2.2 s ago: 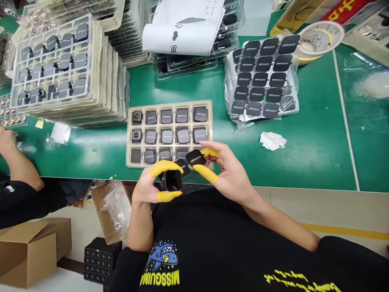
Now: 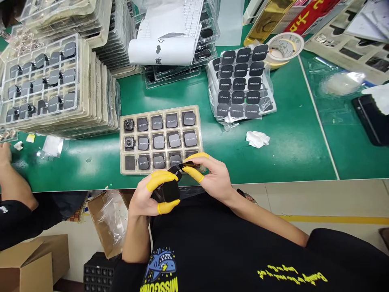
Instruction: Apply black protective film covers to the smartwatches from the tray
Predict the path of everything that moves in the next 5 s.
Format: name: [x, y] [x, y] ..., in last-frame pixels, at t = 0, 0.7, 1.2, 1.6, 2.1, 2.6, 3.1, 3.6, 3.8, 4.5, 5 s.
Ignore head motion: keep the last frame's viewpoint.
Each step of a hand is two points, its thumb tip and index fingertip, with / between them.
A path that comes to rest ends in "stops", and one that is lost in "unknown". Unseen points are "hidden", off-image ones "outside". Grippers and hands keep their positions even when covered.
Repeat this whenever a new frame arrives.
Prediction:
black smartwatch: [171, 191] [171, 190] [170, 190] [172, 191] [173, 187] [162, 188] [171, 174] stops
black film cover: [187, 165] [188, 166] [187, 170] [188, 170] [188, 167] [185, 172] [184, 174] [170, 174] stops
clear plastic backing sheet: [185, 182] [186, 185] [188, 191] [189, 194] [188, 188] [178, 189] [180, 192] [178, 195] stops
left hand: [180, 202]/[176, 179] [180, 202]/[176, 179] [178, 209]/[178, 180] [179, 209]/[179, 180] [180, 204]/[178, 176] [168, 203]/[168, 177] [180, 187]/[169, 164] [180, 189]/[168, 162] stops
right hand: [183, 169]/[184, 167] [181, 172]/[180, 173] [181, 179]/[179, 182] [183, 172]/[182, 162] [190, 164]/[190, 167] [187, 176]/[188, 179] [186, 170]/[191, 170] [165, 170]/[172, 172] stops

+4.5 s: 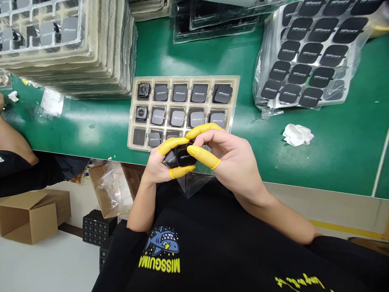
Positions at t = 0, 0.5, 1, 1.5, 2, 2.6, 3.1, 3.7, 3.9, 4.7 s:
black smartwatch: [185, 155] [184, 156] [184, 156] [184, 156] [183, 156] [183, 154] [150, 132] [136, 133] stops
black smartwatch: [142, 113] [142, 113] [142, 113] [142, 113] [142, 113] [142, 113] [142, 113] [142, 113] [142, 113] [153, 118]
black film cover: [185, 155] [185, 156] [185, 156] [185, 156] [184, 156] [183, 154] [150, 132] [136, 133] stops
clear plastic backing sheet: [192, 179] [192, 181] [192, 181] [192, 181] [192, 181] [189, 182] [169, 186] [159, 188] [159, 189] [165, 166]
left hand: [194, 171]/[187, 141] [194, 171]/[187, 141] [193, 171]/[186, 141] [193, 171]/[187, 141] [193, 170]/[187, 141] [189, 170]/[184, 142] [156, 183]/[143, 156] [146, 184]/[138, 163] [147, 183]/[141, 163] [151, 174]/[150, 166]
right hand: [185, 149]/[193, 152] [185, 148]/[191, 152] [183, 150]/[191, 152] [183, 150]/[189, 152] [183, 150]/[189, 151] [178, 159]/[181, 142] [152, 128]/[149, 127] [139, 120]/[143, 112] [140, 122]/[144, 113] [142, 126]/[141, 118]

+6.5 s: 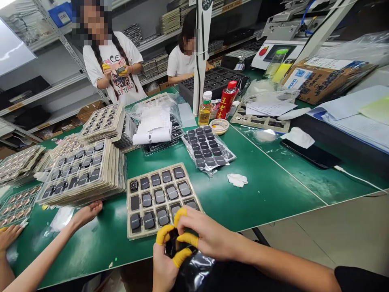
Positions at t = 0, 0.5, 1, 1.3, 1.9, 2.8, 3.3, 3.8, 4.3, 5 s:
black smartwatch: [174, 242] [176, 236] [178, 230] [179, 228] [184, 232] [183, 237] [189, 235] [183, 231] [185, 236] [183, 229]
clear plastic backing sheet: [196, 268] [200, 260] [203, 253] [204, 250] [201, 258] [205, 260] [211, 260] [202, 253] [204, 255] [202, 252]
crumpled white wipe: [238, 180] [238, 180] [238, 180] [238, 180] [188, 238] [176, 225] [180, 220] [190, 212] [175, 226] [181, 210]
right hand: [181, 233]/[183, 237] [280, 122]/[281, 117] [269, 123]/[276, 120] [245, 162]/[246, 160] [195, 236]/[190, 241] [183, 223]/[183, 226] [185, 218]/[183, 220] [194, 211]/[192, 213] [185, 222]/[183, 227] [186, 209]/[186, 212]

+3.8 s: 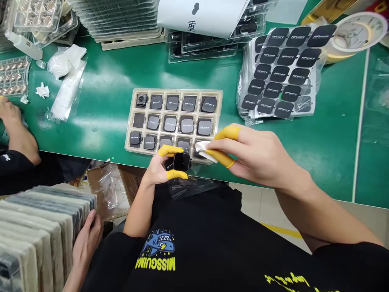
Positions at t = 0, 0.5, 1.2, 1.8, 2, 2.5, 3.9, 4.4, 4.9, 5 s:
black smartwatch: [181, 161] [182, 166] [182, 161] [183, 161] [180, 159] [182, 161] [175, 161] [174, 164] [175, 170] [170, 171]
clear plastic backing sheet: [193, 183] [195, 186] [194, 183] [195, 183] [193, 181] [194, 182] [193, 180] [197, 170] [197, 179] [196, 173]
crumpled white wipe: [205, 150] [178, 157] [191, 144] [183, 150] [195, 153] [187, 146] [209, 139] [280, 143] [285, 143] [285, 143]
left hand: [187, 182]/[182, 152] [188, 186]/[185, 156] [185, 181]/[181, 150] [186, 182]/[182, 151] [184, 182]/[180, 150] [184, 182]/[181, 152] [180, 181]/[175, 150] [175, 188]/[175, 153] [175, 195]/[178, 158] [172, 195]/[174, 159]
right hand: [209, 151]/[203, 151] [190, 157]/[183, 159] [197, 145]/[194, 148] [195, 148]/[188, 152] [199, 152]/[194, 153] [194, 148]/[191, 152] [214, 138]/[212, 139] [278, 150]/[287, 144] [201, 160]/[196, 147] [202, 157]/[200, 145]

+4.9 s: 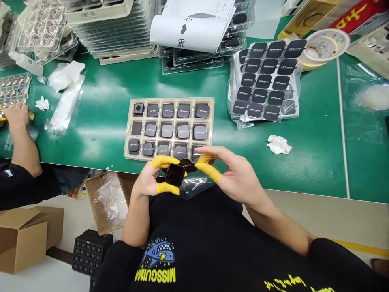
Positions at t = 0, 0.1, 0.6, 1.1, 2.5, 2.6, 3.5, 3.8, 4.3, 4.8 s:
black smartwatch: [174, 175] [169, 176] [175, 175] [178, 176] [171, 175] [169, 173] [175, 167] [171, 168] stops
black film cover: [188, 165] [188, 162] [189, 161] [189, 163] [190, 165] [189, 167] [170, 169] [167, 169] stops
clear plastic backing sheet: [196, 182] [194, 177] [200, 171] [196, 174] [185, 188] [183, 187] [184, 184] [181, 186] stops
left hand: [176, 200]/[176, 163] [172, 200]/[173, 164] [182, 195]/[175, 164] [183, 198]/[179, 164] [178, 193]/[172, 164] [175, 191]/[169, 163] [183, 190]/[173, 156] [180, 191]/[170, 156] stops
right hand: [198, 164]/[193, 152] [199, 161]/[196, 150] [191, 167]/[192, 163] [190, 170]/[186, 172] [197, 158]/[195, 161] [196, 161]/[193, 164] [178, 167]/[185, 168] [172, 163]/[179, 165] [169, 163]/[177, 165] [168, 163]/[177, 166]

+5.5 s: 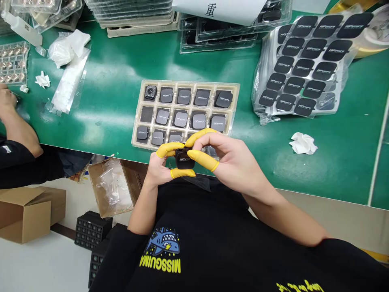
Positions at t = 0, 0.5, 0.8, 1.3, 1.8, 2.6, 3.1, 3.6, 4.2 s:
black smartwatch: [185, 159] [184, 159] [183, 159] [182, 139] [144, 118] stops
black smartwatch: [150, 92] [150, 92] [150, 92] [150, 92] [150, 92] [149, 98] [143, 95] [176, 162] [186, 174]
black film cover: [185, 159] [184, 159] [183, 159] [182, 137] [144, 118] stops
clear plastic backing sheet: [195, 179] [195, 180] [194, 180] [186, 181] [167, 181] [160, 176] [159, 175] [179, 182] [189, 186]
left hand: [191, 181]/[182, 146] [190, 180]/[181, 146] [190, 181]/[181, 147] [178, 163]/[168, 145] [154, 164]/[149, 154] [146, 162]/[145, 152] [142, 163]/[149, 159] [171, 170]/[173, 158] [189, 187]/[187, 157]
right hand: [187, 152]/[195, 156] [187, 153]/[193, 156] [182, 157]/[188, 140] [178, 136]/[175, 134] [146, 112]/[143, 116] [147, 98]/[152, 94] [144, 97]/[139, 95] [169, 162]/[169, 154] [190, 170]/[193, 171]

